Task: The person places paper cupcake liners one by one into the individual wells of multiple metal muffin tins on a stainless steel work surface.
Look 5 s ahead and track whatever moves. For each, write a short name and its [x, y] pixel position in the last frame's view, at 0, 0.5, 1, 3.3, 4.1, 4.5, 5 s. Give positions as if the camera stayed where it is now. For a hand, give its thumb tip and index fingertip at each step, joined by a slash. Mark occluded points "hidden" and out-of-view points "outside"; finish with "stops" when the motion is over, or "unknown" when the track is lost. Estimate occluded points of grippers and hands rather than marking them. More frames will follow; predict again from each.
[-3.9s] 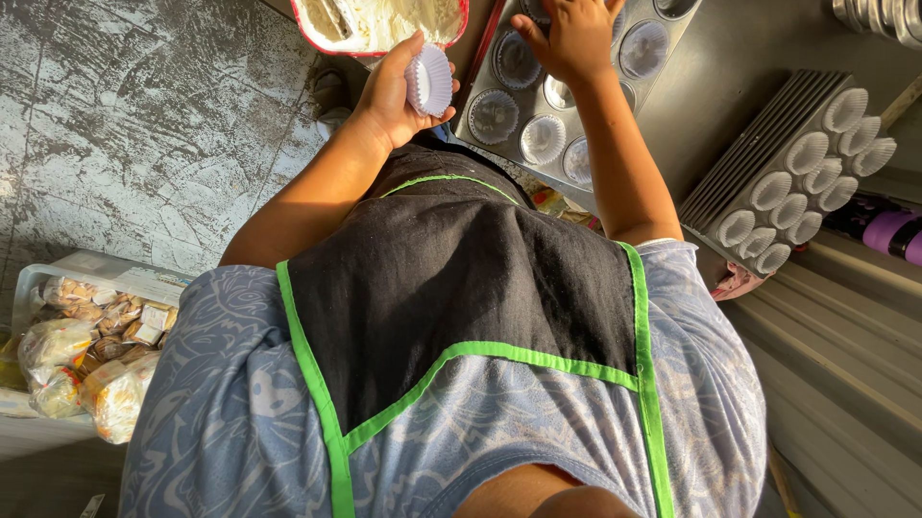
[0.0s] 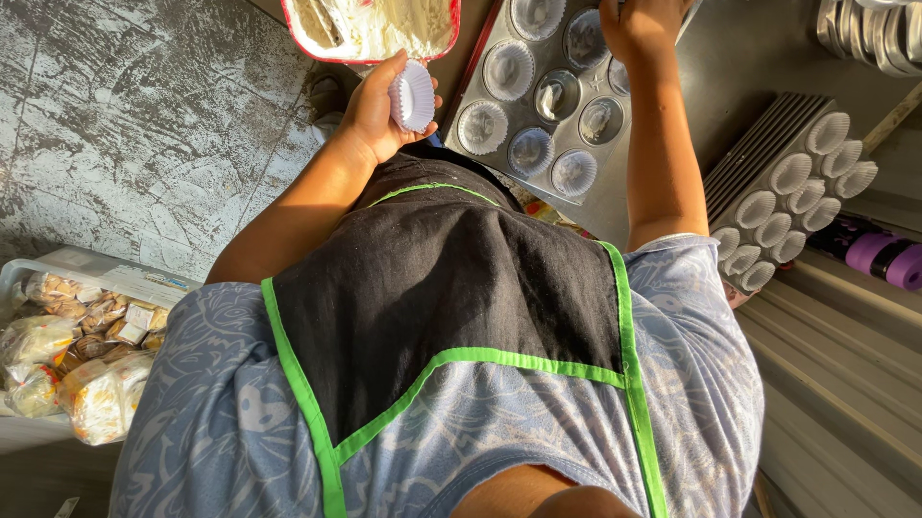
stack of white paper cupcake liners: [412, 96] [414, 97] [415, 99] [455, 94] [449, 84] [418, 73] [414, 74]
white paper cupcake liner: hidden hidden hidden hidden [545, 92] [511, 74] [513, 74]
left hand: [400, 54]/[426, 72] [401, 53]/[427, 71] [405, 53]/[428, 66] [453, 50]/[472, 65] [447, 43]/[468, 59] [411, 28]/[431, 43] [404, 27]/[428, 45]

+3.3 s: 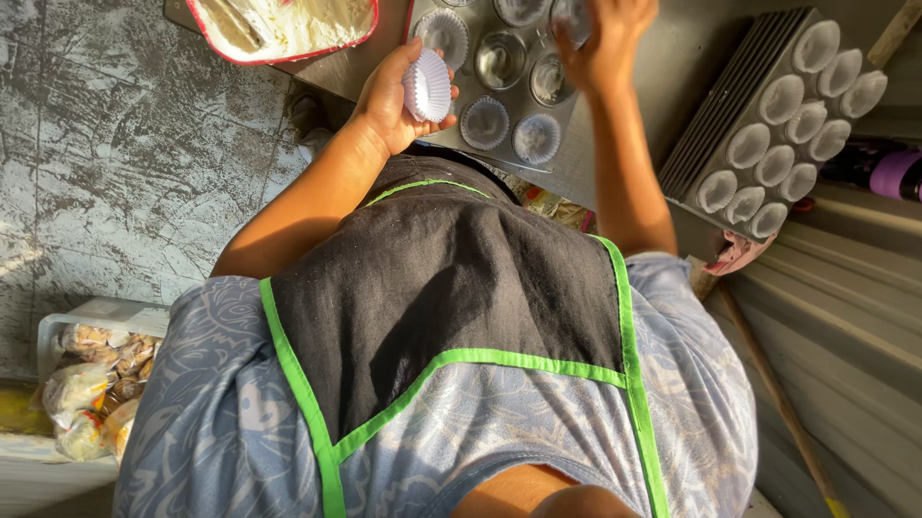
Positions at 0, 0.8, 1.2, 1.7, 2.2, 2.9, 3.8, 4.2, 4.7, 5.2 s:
stack of white paper cupcake liners: [426, 86] [419, 77] [386, 72] [383, 73] [384, 88] [385, 82] [351, 79] [349, 78] [340, 96] [340, 104]
metal muffin tin with paper liners: [507, 43] [507, 43] [507, 43] [507, 43] [507, 43] [507, 43] [507, 43] [507, 43] [507, 43] [487, 61]
white paper cupcake liner: hidden [505, 65] [478, 54] [479, 54] [467, 42] stops
white paper cupcake liner: hidden hidden hidden hidden hidden [404, 88] [520, 52] [524, 55] stops
left hand: [414, 42]/[440, 54] [408, 36]/[435, 48] [369, 29]/[394, 40] [362, 29]/[392, 43] [372, 41]/[400, 60] [362, 29]/[405, 55] [319, 34]/[362, 49] [317, 31]/[358, 45] [315, 35]/[368, 80] [332, 40]/[373, 93]
right hand: [544, 55]/[555, 15] [499, 83]/[507, 79] [496, 75]/[491, 72] [463, 85]/[476, 64] [442, 84]/[450, 68] [428, 111]/[435, 101] [491, 78]/[510, 63] [498, 81]/[523, 61] [554, 113]/[555, 106] [529, 128]/[528, 121]

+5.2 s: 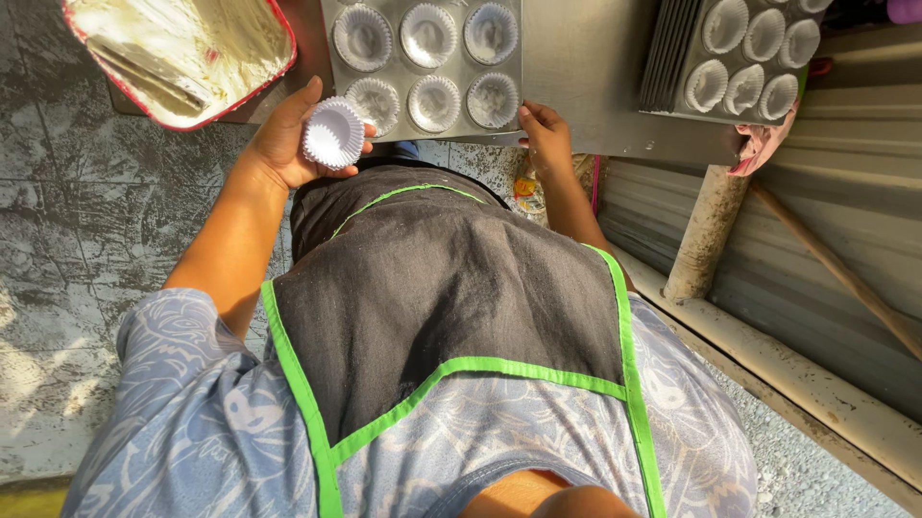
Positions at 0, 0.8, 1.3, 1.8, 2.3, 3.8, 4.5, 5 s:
stack of white paper cupcake liners: [333, 134] [440, 121] [548, 113] [575, 108] [571, 118] [321, 137] [355, 131] [374, 139]
metal muffin tin with paper liners: [426, 37] [589, 31] [644, 28] [658, 28] [673, 45] outside stops
white paper cupcake liner: [429, 35] [575, 15] [624, 17] hidden hidden hidden hidden hidden
white paper cupcake liner: [491, 33] [614, 25] [655, 26] hidden hidden hidden hidden hidden
left hand: [310, 78]/[361, 117] [431, 58]/[488, 77] [571, 63]/[572, 109] [610, 63]/[598, 103] [611, 74]/[592, 122] [282, 116]/[316, 105] [327, 104]/[356, 104] [348, 113]/[374, 113]
right hand: [523, 111]/[521, 106] [619, 109]/[610, 98] [629, 107]/[620, 96] [643, 94]/[641, 94] [670, 93]/[664, 91] [351, 2]/outside outside outside

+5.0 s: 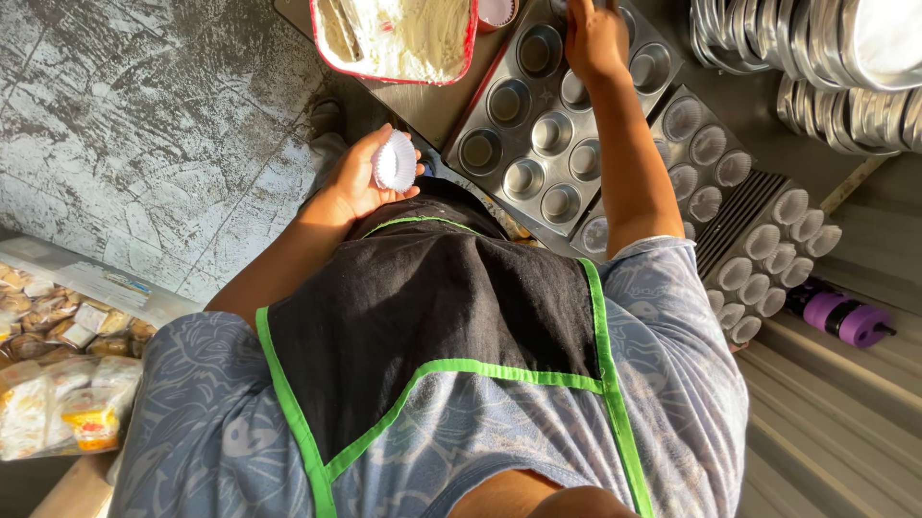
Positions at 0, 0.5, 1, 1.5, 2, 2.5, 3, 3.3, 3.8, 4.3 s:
crumpled white paper liner: [565, 7] [546, 23] [526, 39] [520, 46] [488, 90] [490, 89] [484, 80] [472, 121] [455, 130] [458, 138]
right hand: [572, 18]/[570, 5] [563, 26]/[558, 14] [523, 57]/[521, 54] [529, 58]/[527, 53] [498, 120]/[487, 109] [503, 104]/[496, 99] [496, 97]/[486, 90] [485, 140]/[478, 137] [456, 147]/[455, 133] [449, 180]/[467, 152]

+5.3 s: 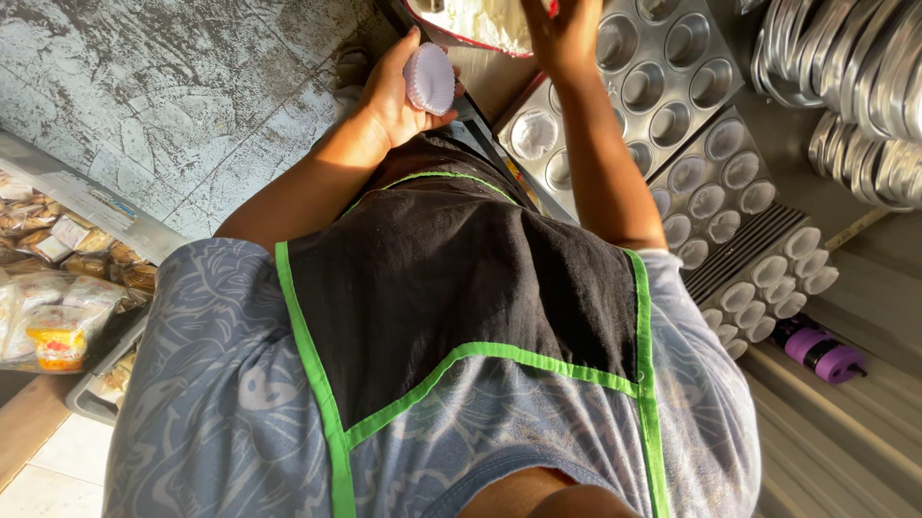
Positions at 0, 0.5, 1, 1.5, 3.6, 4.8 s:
stack of white paper cupcake liners: [429, 79] [425, 85] [444, 87] [476, 100] [463, 92] [459, 93]
greasy white paper wad: hidden hidden hidden [585, 91] [624, 73] hidden
left hand: [411, 30]/[447, 51] [419, 41]/[444, 58] [443, 44]/[461, 61] [484, 58]/[497, 79] [468, 52]/[480, 67] [460, 51]/[474, 65]

